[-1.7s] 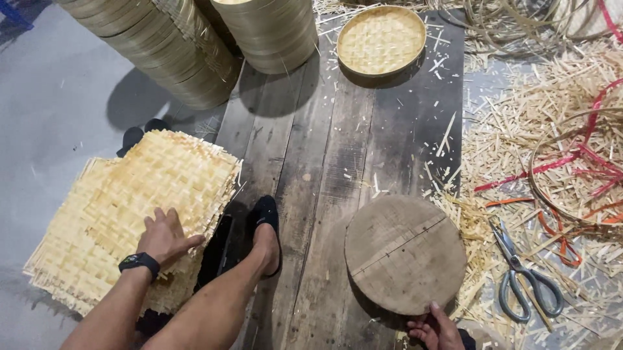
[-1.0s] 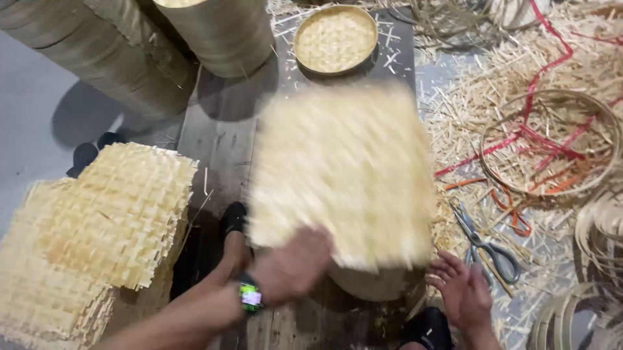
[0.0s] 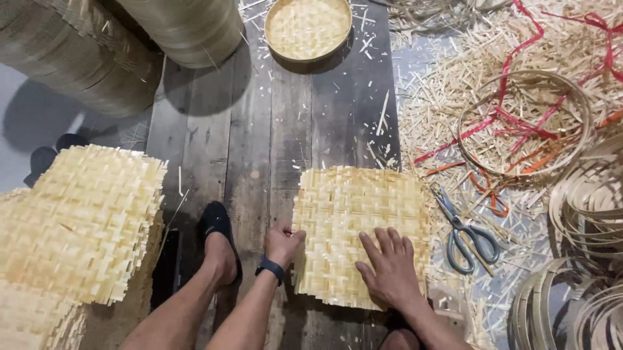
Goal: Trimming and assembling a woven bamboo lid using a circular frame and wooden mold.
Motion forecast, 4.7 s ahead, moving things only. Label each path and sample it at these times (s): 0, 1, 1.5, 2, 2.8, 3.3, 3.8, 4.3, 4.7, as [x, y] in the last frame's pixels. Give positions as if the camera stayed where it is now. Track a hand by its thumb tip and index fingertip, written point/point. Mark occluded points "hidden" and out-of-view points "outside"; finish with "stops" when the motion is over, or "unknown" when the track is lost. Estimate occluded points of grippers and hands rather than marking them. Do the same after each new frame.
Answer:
woven bamboo mat: [360, 236] [356, 234] [356, 235] [359, 233] [379, 237] stops
thin bamboo hoop: [524, 123] [524, 123] [530, 112] [533, 126] outside [407, 230] [414, 282] [428, 263] [421, 278]
thin bamboo hoop: hidden hidden hidden [514, 139] [551, 169] stops
left hand: [303, 233]/[293, 233] [302, 233]/[291, 228] [303, 232]/[281, 223] [307, 229]/[282, 221] [322, 202]/[295, 190] [309, 176]/[326, 184] [330, 191]/[342, 208] [325, 197]/[322, 214] [347, 188]/[345, 206]
right hand: [359, 263]/[363, 232] [360, 262]/[364, 232] [475, 184]/[489, 167] [491, 183]/[488, 173] outside [468, 260]/[468, 227] [468, 220]/[446, 226] [485, 208]/[465, 222] [471, 214]/[471, 238]

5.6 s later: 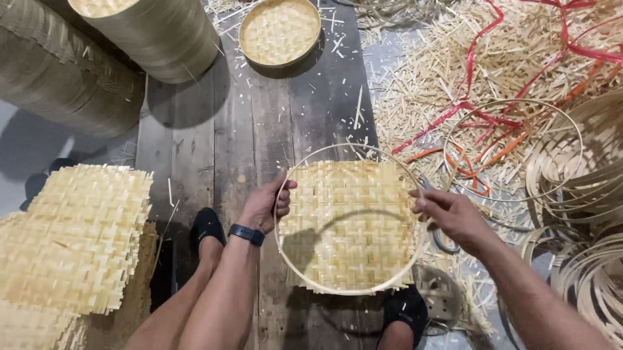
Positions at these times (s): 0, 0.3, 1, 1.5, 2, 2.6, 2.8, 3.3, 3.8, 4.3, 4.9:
woven bamboo mat: [349, 226] [349, 226] [349, 226] [349, 226] [349, 226] [339, 214] [344, 211] [337, 209] [334, 224] [335, 221] [339, 225]
thin bamboo hoop: [349, 219] [352, 207] [344, 222] [343, 224] [345, 225] [345, 223] [349, 224] [339, 221] [335, 231] [335, 226] [339, 227]
left hand: [281, 171]/[290, 187] [286, 206]/[284, 200] [287, 228]/[285, 220] [287, 234]/[284, 226] [289, 230]/[288, 221] [305, 191]/[298, 176] [333, 171]/[331, 163] [329, 158]/[327, 161] [327, 164]/[324, 172] [323, 165]/[317, 163] [288, 183]/[294, 200]
right hand: [425, 195]/[415, 203] [414, 201]/[413, 196] [397, 216]/[402, 209] [396, 219]/[401, 214] [398, 219]/[402, 218] [325, 266]/[337, 227] [318, 275]/[319, 239] [341, 160]/[340, 161] [369, 178]/[369, 192] [343, 157]/[352, 158] [304, 160]/[326, 166]

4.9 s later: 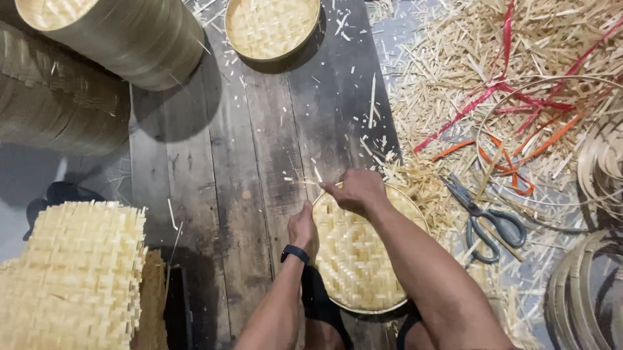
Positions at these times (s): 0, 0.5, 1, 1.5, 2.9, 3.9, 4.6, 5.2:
round wooden mold: hidden hidden hidden [395, 263] [382, 259] [374, 256] stops
woven bamboo mat: [368, 248] [360, 212] [361, 234] [393, 262] [381, 258] [373, 256] stops
thin bamboo hoop: [368, 248] [360, 213] [361, 236] [393, 262] [381, 258] [373, 256] stops
large grey-blue scissors: [479, 215] [479, 215] [479, 215] [479, 215] [458, 240] [455, 229] [436, 216] [450, 225]
left hand: [306, 202]/[314, 217] [278, 205]/[275, 204] [291, 227]/[303, 228] [299, 224]/[337, 229] [420, 277]/[411, 229] [418, 269]/[386, 231] [409, 288]/[390, 241] [380, 290]/[393, 255]
right hand: [323, 182]/[350, 183] [526, 193]/[532, 199] [426, 217]/[417, 221] [485, 223]/[452, 222] [464, 250]/[473, 236] [462, 239]/[470, 231] [444, 231]/[463, 221] [460, 236]/[471, 232]

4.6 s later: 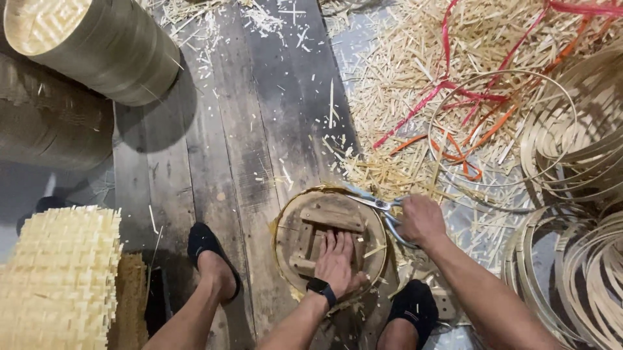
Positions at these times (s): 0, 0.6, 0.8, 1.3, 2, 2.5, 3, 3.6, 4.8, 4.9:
large grey-blue scissors: [386, 207] [400, 215] [378, 206] [394, 215] [401, 218] [395, 216] [385, 220] [372, 210] [385, 214] [370, 210]
left hand: [362, 275]/[344, 232] [338, 279]/[349, 246] [340, 287]/[350, 252] [372, 257]/[338, 217] [352, 284]/[356, 232] [367, 252]/[332, 226] [369, 259]/[335, 227] [368, 260]/[337, 227] [334, 284]/[349, 250] [334, 286]/[350, 252]
right hand: [393, 220]/[411, 210] [409, 224]/[420, 220] [390, 218]/[411, 206] [403, 226]/[420, 218] [413, 229]/[423, 219] [409, 228]/[421, 216] [397, 231]/[411, 218] [394, 224]/[405, 207] [409, 226]/[421, 216] [393, 224]/[412, 208]

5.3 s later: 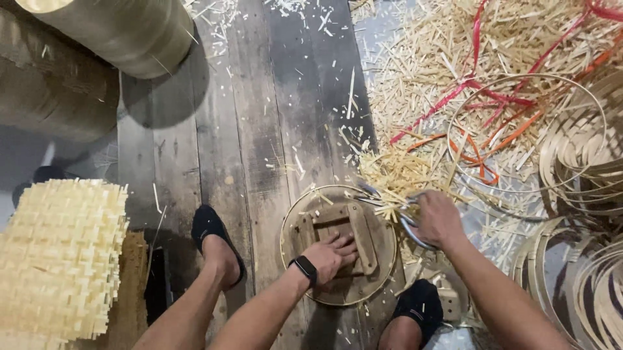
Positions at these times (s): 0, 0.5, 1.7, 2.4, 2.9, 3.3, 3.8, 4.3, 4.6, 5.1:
round wooden mold: [339, 245] [337, 248] [342, 243] [340, 236] [349, 212] [408, 232] [400, 241] [377, 239] [362, 230] hidden
woven bamboo mat: hidden hidden hidden hidden [343, 210] [332, 244] [254, 23] [240, 12] stops
thin bamboo hoop: [339, 245] [337, 248] [342, 243] [340, 236] [342, 212] [332, 245] [253, 23] [240, 12] stops
large grey-blue scissors: [399, 204] [443, 203] [437, 207] stops
woven bamboo mat: [60, 260] [60, 260] [60, 260] [60, 260] [60, 260] [60, 260] [60, 260] [19, 248] [46, 160] [338, 228]
left hand: [332, 277]/[359, 250] [352, 216]/[350, 213] [292, 223]/[290, 223] [314, 278]/[308, 276] [310, 247]/[297, 234] [302, 284]/[304, 282] [276, 170]/[262, 171] [45, 253]/[47, 256] [56, 228]/[63, 226] [335, 285]/[327, 272]
right hand: [408, 218]/[422, 202] [441, 223]/[464, 218] [397, 250]/[400, 254] [393, 254]/[396, 256] [332, 226]/[345, 208] [436, 250]/[416, 226] [436, 250]/[420, 230] [436, 227]/[416, 220] [411, 247]/[406, 242] [395, 234]/[404, 235]

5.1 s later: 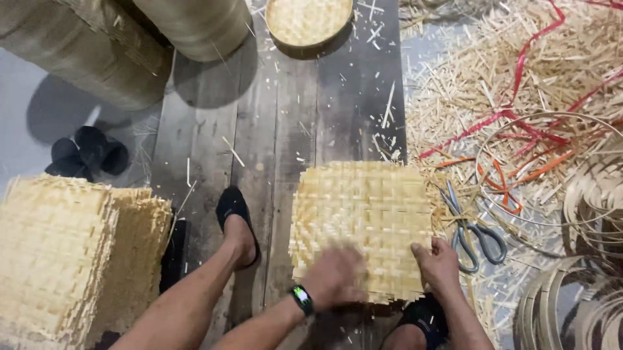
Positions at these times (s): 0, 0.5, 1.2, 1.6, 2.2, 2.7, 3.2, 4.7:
thin bamboo hoop: [553, 168] [553, 168] [553, 168] [553, 168] [553, 168] outside [419, 159] [392, 223]
woven bamboo mat: [362, 231] [364, 228] [379, 215] [355, 226] [352, 228] [356, 227] [369, 230] [369, 230]
left hand: [353, 283]/[347, 269] [309, 225]/[299, 231] [349, 262]/[347, 258] [309, 231]/[298, 231] [303, 229]/[291, 227] [307, 226]/[284, 211] [323, 171]/[343, 171] [312, 193]/[316, 205]
right hand: [415, 247]/[423, 250] [413, 242]/[420, 243] [359, 256]/[360, 225] [356, 257]/[358, 226] [455, 221]/[466, 205] [561, 195]/[554, 196] [511, 199]/[497, 224] [459, 210]/[451, 189]

